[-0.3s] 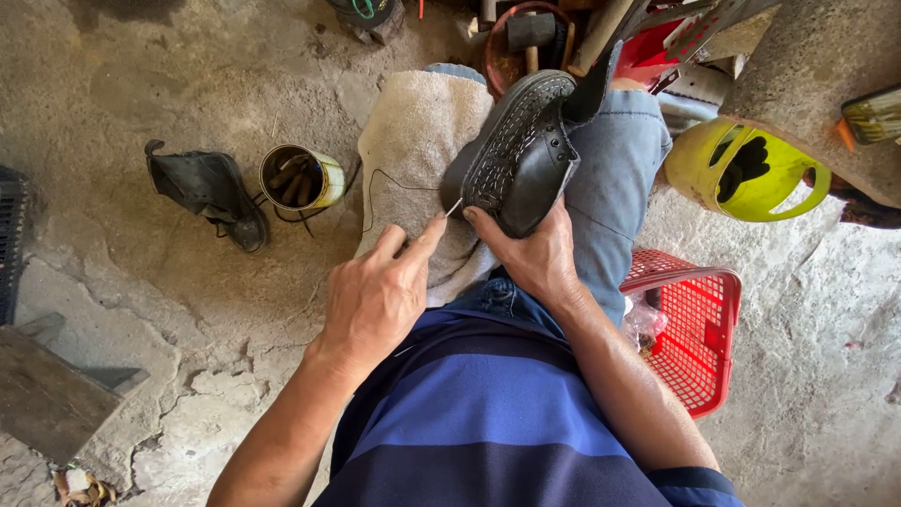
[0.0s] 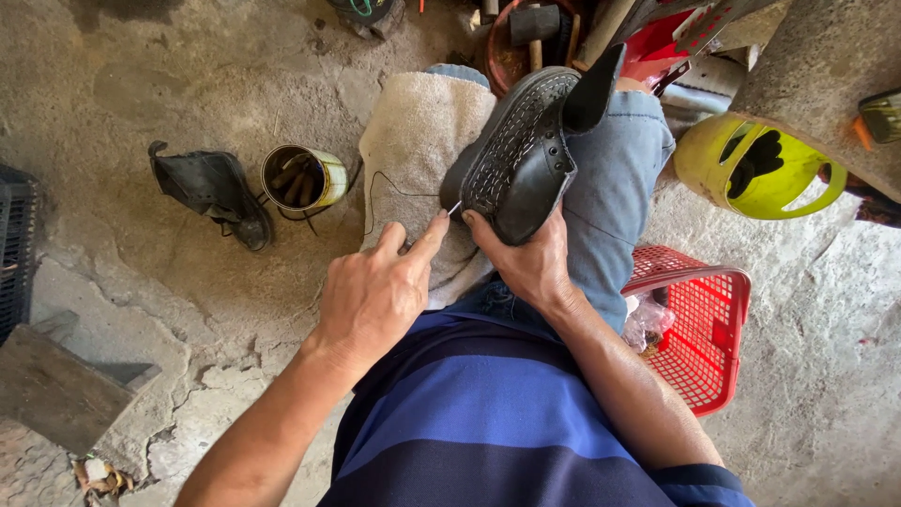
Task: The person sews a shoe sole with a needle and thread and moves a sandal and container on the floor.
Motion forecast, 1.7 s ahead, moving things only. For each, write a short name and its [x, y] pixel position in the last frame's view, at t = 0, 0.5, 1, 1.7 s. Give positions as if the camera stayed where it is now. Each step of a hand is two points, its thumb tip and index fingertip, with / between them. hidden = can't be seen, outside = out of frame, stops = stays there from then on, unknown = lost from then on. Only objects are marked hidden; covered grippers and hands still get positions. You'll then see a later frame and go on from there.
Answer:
black leather boot: [517, 152] [529, 138] [535, 140] [496, 174]
stitching awl needle: [453, 208] [470, 193] [472, 193] [407, 219]
left hand: [419, 257]/[445, 223] [438, 235]/[463, 203] [443, 226]/[471, 201] [383, 236]/[400, 230]
right hand: [470, 219]/[509, 177] [480, 204]/[505, 183] [486, 205]/[506, 187] [550, 284]/[543, 234]

